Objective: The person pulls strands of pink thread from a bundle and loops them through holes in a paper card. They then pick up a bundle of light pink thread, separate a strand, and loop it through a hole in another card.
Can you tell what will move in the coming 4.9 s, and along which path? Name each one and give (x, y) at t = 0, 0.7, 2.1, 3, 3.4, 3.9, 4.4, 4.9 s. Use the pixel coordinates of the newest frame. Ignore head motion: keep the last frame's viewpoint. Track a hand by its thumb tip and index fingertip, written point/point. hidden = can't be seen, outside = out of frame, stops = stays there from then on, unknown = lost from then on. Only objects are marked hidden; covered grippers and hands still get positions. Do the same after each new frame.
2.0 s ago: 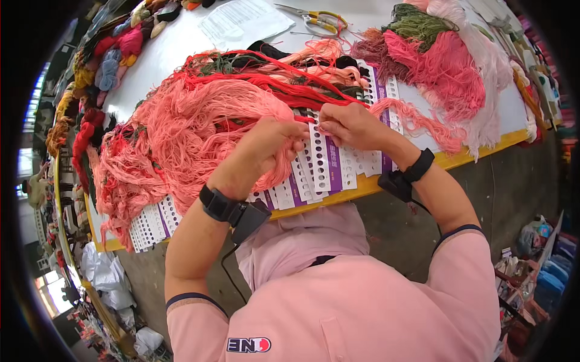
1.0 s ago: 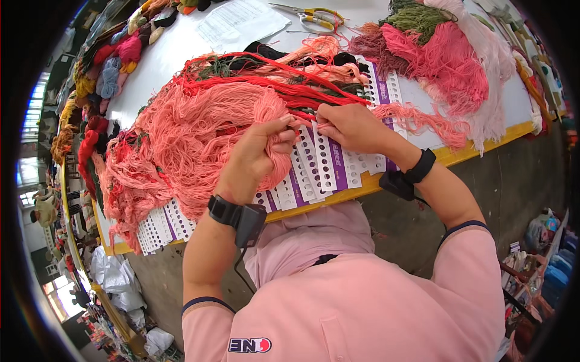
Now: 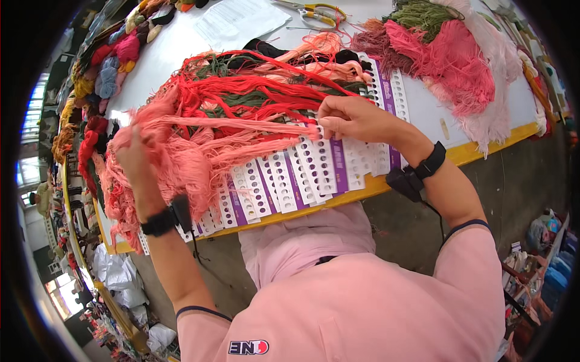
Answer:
large salmon-pink thread bundle: (172, 154) (209, 134) (102, 123) (183, 131) (177, 132) stops
pink thread strand: (249, 127) (304, 132) (241, 135) hidden hidden hidden hidden hidden
white and purple punched card: (331, 163) (324, 166) (330, 164) (305, 183) stops
left hand: (142, 121)/(146, 116) (296, 132)/(300, 129) (64, 77)/(65, 87) (241, 120)/(269, 106) (234, 125)/(267, 113) (232, 127)/(261, 116) (262, 147)/(261, 118) (256, 146)/(257, 117)
right hand: (326, 128)/(328, 122) (316, 136)/(318, 126) (315, 135)/(316, 123) (267, 145)/(268, 149) (271, 147)/(271, 149) (270, 149)/(275, 151) (271, 148)/(275, 149) (272, 156)/(272, 152)

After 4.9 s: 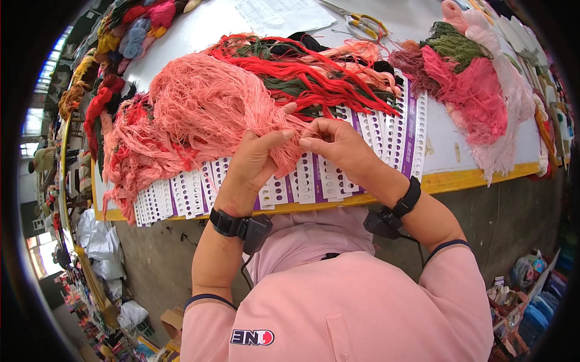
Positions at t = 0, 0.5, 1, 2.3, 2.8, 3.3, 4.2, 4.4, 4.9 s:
left hand: (290, 131)/(291, 105) (289, 132)/(293, 108) (287, 132)/(292, 109) (284, 136)/(288, 111) (288, 135)/(289, 110) (287, 137)/(288, 111) (285, 131)/(288, 116) (295, 137)/(299, 126) (270, 152)/(280, 144)
right hand: (301, 144)/(301, 141) (304, 135)/(303, 138) (303, 133)/(300, 133) (306, 131)/(303, 137) (301, 133)/(298, 136) (299, 142)/(300, 143) (304, 138)/(306, 142) (305, 135)/(305, 139) (329, 115)/(329, 125)

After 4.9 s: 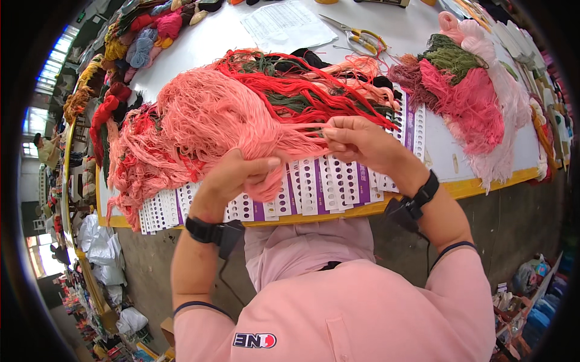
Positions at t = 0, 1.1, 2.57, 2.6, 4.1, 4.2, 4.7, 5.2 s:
large salmon-pink thread bundle: (216, 118) (236, 109) (249, 116) (250, 116) (254, 111) (253, 113) (199, 124) (238, 122)
pink thread strand: (304, 131) (446, 147) (448, 154) (447, 153) (350, 142) (353, 144) (302, 132) hidden
white and purple punched card: (404, 129) (361, 170) (364, 177) (364, 177) (368, 176) (373, 177) (368, 177) (362, 192)
left hand: (276, 166)/(285, 159) (346, 120)/(350, 124) (339, 135)/(339, 138) (337, 131)/(340, 134) (342, 141)/(346, 146) (344, 146)/(342, 153) (147, 68)/(153, 63) (312, 121)/(333, 118)
right hand: (331, 131)/(332, 141) (376, 131)/(375, 138) (362, 147)/(365, 142) (362, 148)/(365, 142) (362, 147)/(364, 141) (361, 146)/(364, 139) (360, 153)/(362, 141) (323, 145)/(323, 146)

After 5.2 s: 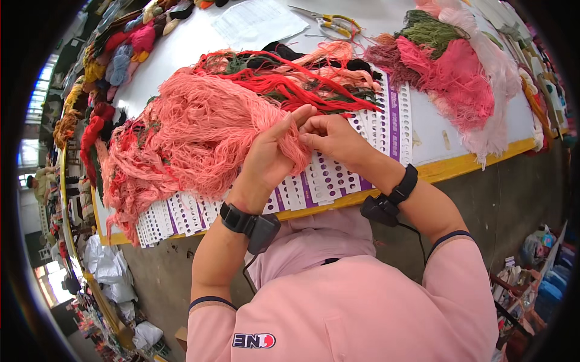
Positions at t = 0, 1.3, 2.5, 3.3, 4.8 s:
left hand: (288, 114)/(310, 109) (298, 138)/(300, 118) (294, 135)/(298, 125) (291, 139)/(294, 129) (189, 127)/(205, 102)
right hand: (302, 137)/(302, 139) (310, 134)/(309, 139) (304, 140)/(300, 141) (309, 144)/(309, 143) (325, 139)/(327, 148)

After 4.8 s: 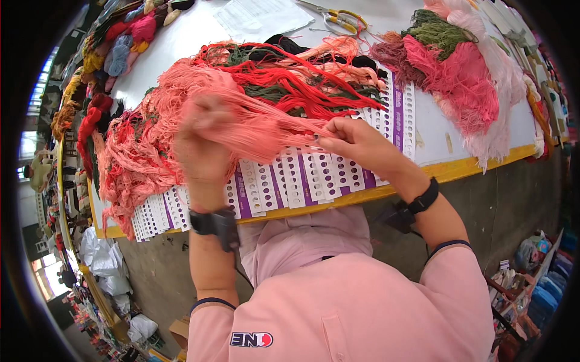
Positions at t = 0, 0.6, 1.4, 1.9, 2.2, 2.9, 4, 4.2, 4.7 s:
large salmon-pink thread bundle: (204, 113) (181, 136) (237, 110) (232, 110) (234, 112) (240, 113) (229, 109) (225, 116) (211, 110)
pink thread strand: (299, 129) (498, 160) (457, 143) (460, 149) (458, 160) (365, 138) (344, 126) (295, 104) (322, 115)
white and purple punched card: (392, 119) (392, 119) (392, 153) (389, 154) stops
left hand: (190, 117)/(207, 92) (100, 105)/(102, 113) (349, 126)/(347, 130) (340, 122)/(339, 127) (339, 120)/(338, 122) (341, 119)/(344, 110) (343, 121)/(343, 122) (213, 79)/(218, 76) (266, 72)/(286, 68)
right hand: (329, 135)/(331, 144) (548, 146)/(545, 142) (368, 115)/(370, 122) (362, 123)/(365, 122) (361, 122)/(363, 120) (365, 119)/(368, 116) (355, 127)/(360, 117) (358, 133)/(363, 118) (359, 112)/(361, 109)

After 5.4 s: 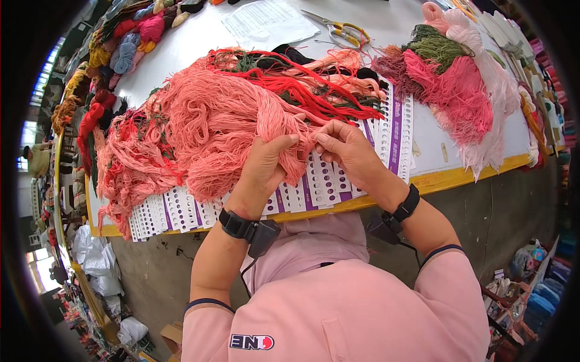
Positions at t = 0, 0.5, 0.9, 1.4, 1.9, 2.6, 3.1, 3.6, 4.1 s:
left hand: (295, 134)/(301, 116) (301, 143)/(304, 120) (301, 144)/(304, 120) (303, 144)/(306, 121) (302, 144)/(304, 120) (299, 146)/(301, 127) (299, 145)/(302, 127) (299, 146)/(305, 135) (303, 143)/(306, 131)
right hand: (318, 135)/(318, 141) (310, 139)/(310, 140) (318, 141)/(321, 141) (311, 146)/(311, 145) (311, 146)/(312, 147) (317, 139)/(318, 140) (319, 139)/(319, 142) (319, 138)/(319, 141) (313, 147)/(312, 149)

